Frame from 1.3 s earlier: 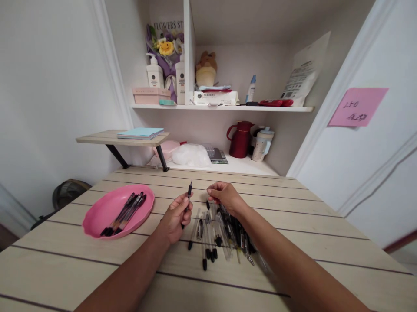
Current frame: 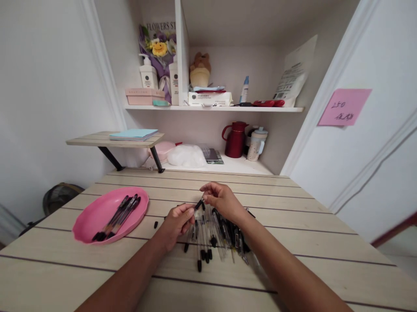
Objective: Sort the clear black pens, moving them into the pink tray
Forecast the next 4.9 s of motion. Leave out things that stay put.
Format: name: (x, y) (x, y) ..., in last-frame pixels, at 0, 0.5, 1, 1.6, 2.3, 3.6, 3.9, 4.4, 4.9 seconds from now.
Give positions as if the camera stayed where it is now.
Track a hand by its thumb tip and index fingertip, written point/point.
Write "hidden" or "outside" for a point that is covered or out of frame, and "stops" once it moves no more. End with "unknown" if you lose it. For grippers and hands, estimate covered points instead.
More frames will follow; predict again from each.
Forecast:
clear black pen: (194, 211) (195, 211) (192, 207) (192, 208) (192, 207) (194, 206) (192, 204) (188, 203) (188, 205)
left hand: (194, 210)/(197, 212) (196, 211)/(198, 208) (192, 208)/(196, 208) (193, 208)/(195, 208) (192, 208)/(194, 210) (195, 207)/(198, 204) (193, 205)/(196, 204) (189, 204)/(192, 202) (188, 205)/(192, 201)
right hand: (205, 197)/(201, 192) (204, 199)/(200, 196) (200, 195)/(196, 195) (196, 197)/(197, 197) (199, 196)/(198, 195) (202, 191)/(202, 191) (234, 186)/(234, 190) (253, 215)/(257, 216) (257, 210)/(259, 213)

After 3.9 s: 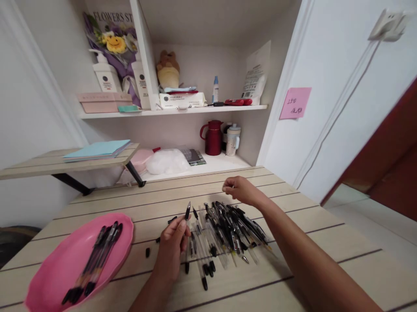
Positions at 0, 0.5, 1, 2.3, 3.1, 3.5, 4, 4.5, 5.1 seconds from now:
clear black pen: (185, 220) (180, 221) (180, 223) (183, 227) (173, 223) (174, 224) (183, 226) (189, 231) (200, 237)
clear pen cap with black clip: hidden hidden hidden hidden hidden hidden (256, 222) (258, 206) (219, 203)
left hand: (187, 222)/(189, 219) (182, 223)/(184, 218) (182, 224)/(183, 216) (185, 227)/(187, 220) (175, 224)/(178, 216) (178, 226)/(178, 217) (186, 230)/(186, 223) (193, 232)/(192, 228) (205, 239)/(201, 237)
right hand: (223, 191)/(224, 194) (243, 212)/(247, 213) (246, 207)/(248, 209) (236, 200)/(236, 203) (234, 205)/(238, 209) (251, 217)/(257, 222) (261, 231)/(254, 222) (255, 207)/(257, 209) (220, 201)/(217, 200)

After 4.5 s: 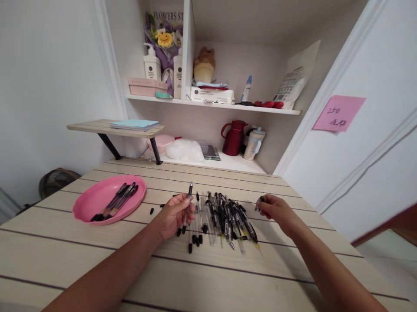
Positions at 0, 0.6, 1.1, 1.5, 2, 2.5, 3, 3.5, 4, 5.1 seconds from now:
clear black pen: (188, 201) (196, 208) (197, 208) (196, 209) (131, 180) (116, 194) hidden hidden hidden hidden
clear pen barrel with black end: (180, 229) (180, 229) (180, 229) (180, 229) (180, 229) (180, 229) (180, 229) (184, 219) (183, 207) (181, 204)
clear pen cap with black clip: (259, 204) (220, 185) (206, 198) (205, 200) (138, 172) hidden hidden hidden hidden hidden
left hand: (191, 202)/(192, 200) (199, 210)/(197, 209) (199, 211)/(194, 209) (200, 212)/(192, 211) (137, 185)/(136, 181) (122, 190)/(119, 189) (163, 206)/(165, 207) (183, 215)/(184, 211) (185, 203)/(185, 201) (184, 200)/(187, 196)
right hand: (256, 204)/(258, 206) (221, 183)/(219, 183) (205, 196)/(204, 197) (205, 198)/(202, 198) (237, 195)/(233, 198) (243, 205)/(240, 207) (242, 204)/(240, 208) (242, 205)/(240, 208) (251, 196)/(252, 200) (201, 191)/(199, 190)

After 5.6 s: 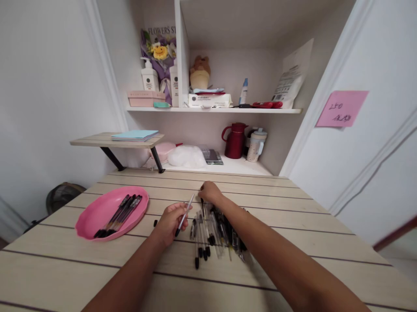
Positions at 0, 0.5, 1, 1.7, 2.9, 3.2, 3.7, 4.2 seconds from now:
clear pen barrel with black end: (184, 216) (188, 216) (190, 214) (191, 213) (195, 207) (194, 208) (191, 213) (192, 211)
ink refill with black grip: (203, 206) (214, 183) (218, 181) (217, 182) (205, 194) (200, 199) hidden hidden
right hand: (202, 197)/(201, 194) (219, 172)/(221, 173) (226, 170)/(228, 171) (226, 171)/(227, 172) (211, 184)/(211, 185) (205, 189)/(205, 189) (197, 194)/(195, 196) (192, 197)/(196, 207)

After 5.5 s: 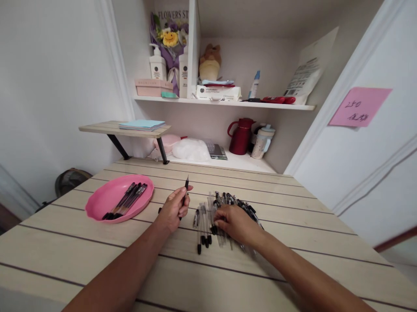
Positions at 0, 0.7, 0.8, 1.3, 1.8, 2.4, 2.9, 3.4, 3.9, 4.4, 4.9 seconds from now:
clear pen barrel with black end: (184, 198) (171, 191) (172, 191) (177, 192) (177, 192) (186, 196) (196, 203) stops
left hand: (187, 190)/(191, 188) (173, 182)/(177, 181) (173, 183)/(178, 181) (178, 185)/(183, 184) (179, 185)/(184, 184) (187, 190)/(193, 191) (200, 201)/(203, 205) (201, 201)/(205, 206) (201, 202)/(203, 212) stops
right hand: (219, 223)/(217, 227) (207, 200)/(204, 203) (202, 197)/(199, 200) (207, 185)/(205, 187) (231, 188)/(230, 189) (217, 191)/(217, 191) (212, 184)/(211, 184) (209, 194)/(206, 193) (207, 198)/(205, 194) (209, 193)/(206, 194) (206, 194)/(207, 197)

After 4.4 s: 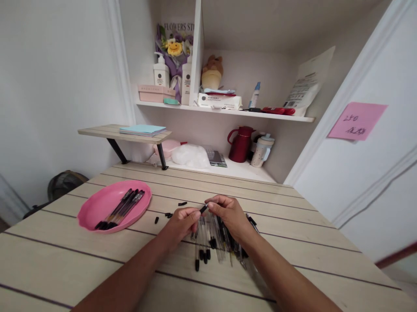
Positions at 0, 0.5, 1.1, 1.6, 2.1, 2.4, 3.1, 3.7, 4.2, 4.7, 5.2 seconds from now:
clear pen barrel with black end: (197, 215) (197, 215) (197, 215) (198, 216) (198, 216) (196, 219) (183, 205) (185, 209) (193, 216) (194, 218) (194, 220)
left hand: (201, 212)/(203, 222) (200, 212)/(204, 222) (200, 213)/(203, 222) (201, 213)/(202, 224) (200, 213)/(202, 224) (199, 212)/(205, 223) (185, 202)/(188, 195) (190, 208)/(187, 201) (195, 210)/(198, 202) (196, 212)/(199, 205) (200, 216)/(202, 209)
right hand: (209, 204)/(206, 204) (206, 205)/(206, 208) (206, 208)/(206, 204) (205, 208)/(206, 204) (206, 209)/(206, 205) (208, 206)/(205, 204) (216, 202)/(214, 206) (237, 203)/(234, 206) (256, 217)/(255, 217) (264, 237)/(274, 248) (269, 244)/(275, 248)

